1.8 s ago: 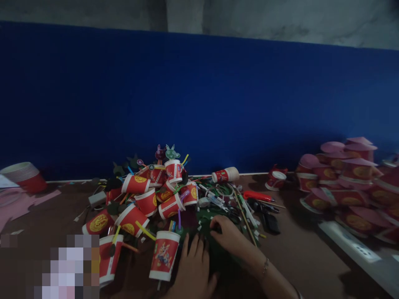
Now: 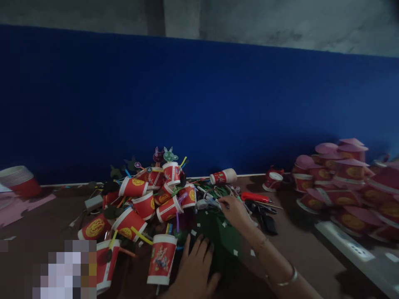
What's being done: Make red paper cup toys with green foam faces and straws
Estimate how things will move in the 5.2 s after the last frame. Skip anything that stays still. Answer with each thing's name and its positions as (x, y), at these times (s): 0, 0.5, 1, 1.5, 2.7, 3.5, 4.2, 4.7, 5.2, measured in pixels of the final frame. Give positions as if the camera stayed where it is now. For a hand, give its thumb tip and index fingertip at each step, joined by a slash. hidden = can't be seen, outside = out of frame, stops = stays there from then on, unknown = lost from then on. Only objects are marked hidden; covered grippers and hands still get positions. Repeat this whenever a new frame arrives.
small clear tape roll: (202, 204) (202, 204) (201, 204) (214, 217) (216, 268) (213, 253) stops
left hand: (221, 277)/(215, 248) (228, 271)/(217, 244) (227, 270)/(219, 244) (225, 271)/(219, 246) (192, 249)/(203, 229) (214, 270)/(213, 241) (212, 266)/(212, 244) (212, 270)/(211, 240) (215, 272)/(219, 258)
right hand: (223, 204)/(218, 202) (221, 197)/(214, 195) (204, 204)/(198, 199) (216, 214)/(215, 209) (216, 261)/(217, 260) (220, 198)/(217, 198) (200, 199)/(197, 198) (231, 196)/(230, 198) unknown

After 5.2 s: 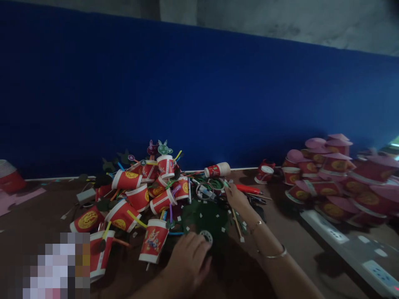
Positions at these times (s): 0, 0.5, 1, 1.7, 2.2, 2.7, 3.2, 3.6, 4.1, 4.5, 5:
white marker with green end: hidden hidden (211, 194) (216, 227) (218, 208) (207, 211) (203, 214) (198, 213) (196, 217) stops
left hand: (207, 257)/(211, 244) (221, 281)/(218, 253) (220, 280)/(216, 252) (218, 289)/(216, 256) (218, 289)/(213, 251) stops

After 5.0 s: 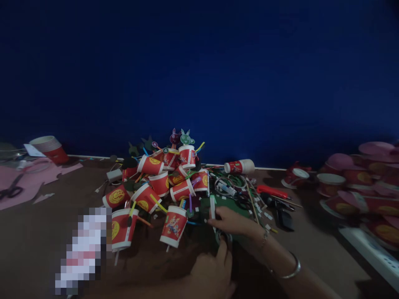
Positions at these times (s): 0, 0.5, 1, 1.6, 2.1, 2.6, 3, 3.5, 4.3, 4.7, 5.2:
small clear tape roll: (224, 238) (224, 238) (224, 237) (225, 236) (224, 236) (224, 236) (224, 236) (223, 238) (227, 237) (240, 223) (225, 237)
white marker with green end: (213, 213) (218, 211) (226, 209) (240, 219) (253, 248) (255, 262) (244, 245) (234, 240) (240, 239) (258, 229) (238, 241)
left hand: (237, 288)/(229, 245) (237, 285)/(229, 243) (238, 280)/(231, 243) (233, 263)/(230, 242) (228, 260)/(230, 243) (227, 262)/(229, 244) (225, 260)/(228, 247) (209, 232)/(225, 229) (222, 220)/(222, 224) (210, 275)/(217, 261) (211, 274)/(217, 262)
right hand: (209, 222)/(210, 226) (213, 217)/(214, 222) (219, 216)/(221, 220) (228, 220)/(233, 228) (237, 238)/(239, 245) (236, 250)/(238, 257) (240, 250)/(234, 234) (236, 250)/(226, 232) (230, 244)/(234, 222) (244, 228)/(250, 216) (231, 249)/(228, 226)

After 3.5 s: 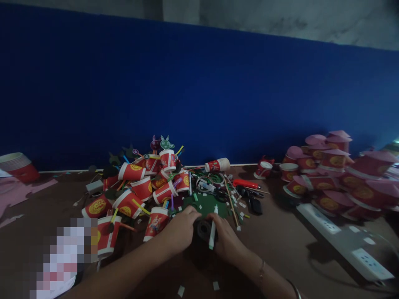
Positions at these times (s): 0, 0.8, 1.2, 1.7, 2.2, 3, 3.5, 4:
small clear tape roll: (204, 229) (207, 227) (216, 213) (204, 228) (209, 224) (204, 229) stops
white marker with green end: (213, 229) (218, 227) (231, 215) (216, 229) (220, 227) (229, 204) (215, 198) (214, 199)
left hand: (189, 225)/(204, 221) (200, 213)/(201, 216) (193, 265)/(200, 252) (194, 264)/(200, 254) (195, 266)/(201, 254) (201, 256)/(207, 239) stops
right hand: (216, 238)/(206, 223) (209, 233)/(213, 214) (219, 217)/(225, 206) (211, 237)/(207, 217) (214, 233)/(212, 214) (219, 198)/(215, 201) (208, 196)/(209, 202) (207, 197)/(208, 203)

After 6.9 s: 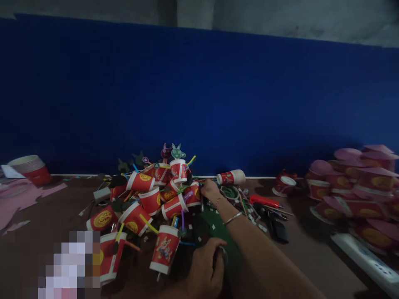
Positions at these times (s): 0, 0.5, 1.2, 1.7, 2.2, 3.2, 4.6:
white marker with blue end: hidden hidden (234, 214) (252, 205) (227, 239) (230, 240) (215, 225)
left hand: (219, 253)/(226, 246) (211, 244)/(217, 218) (222, 229)/(227, 232) (211, 219)/(213, 216) (222, 283)/(228, 272) (217, 288)/(224, 264) (217, 292)/(225, 265)
right hand: (199, 185)/(201, 183) (218, 228)/(215, 222) (223, 208)/(225, 219) (245, 203)/(239, 202) (228, 267)/(220, 248) (228, 260)/(221, 248) (207, 215)/(211, 232)

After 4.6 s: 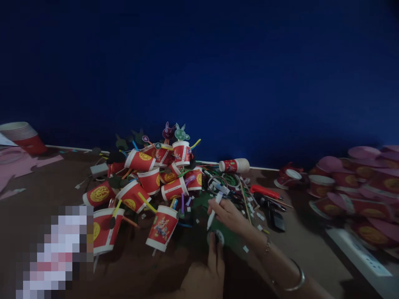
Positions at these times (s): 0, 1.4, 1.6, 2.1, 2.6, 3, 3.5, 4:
white marker with blue end: (214, 210) (217, 211) (222, 212) (242, 232) (245, 271) (252, 248) (218, 221) (220, 220)
left hand: (210, 268)/(220, 245) (214, 270)/(220, 246) (210, 268)/(219, 245) (213, 257)/(219, 242) (212, 248)/(214, 247) (210, 252)/(210, 255) (209, 249)/(213, 246) (211, 237)/(214, 233)
right hand: (208, 200)/(209, 216) (211, 203)/(212, 216) (217, 203)/(217, 215) (236, 225)/(234, 242) (235, 258)/(230, 265) (242, 251)/(232, 243) (228, 254)/(210, 231) (223, 253)/(211, 210)

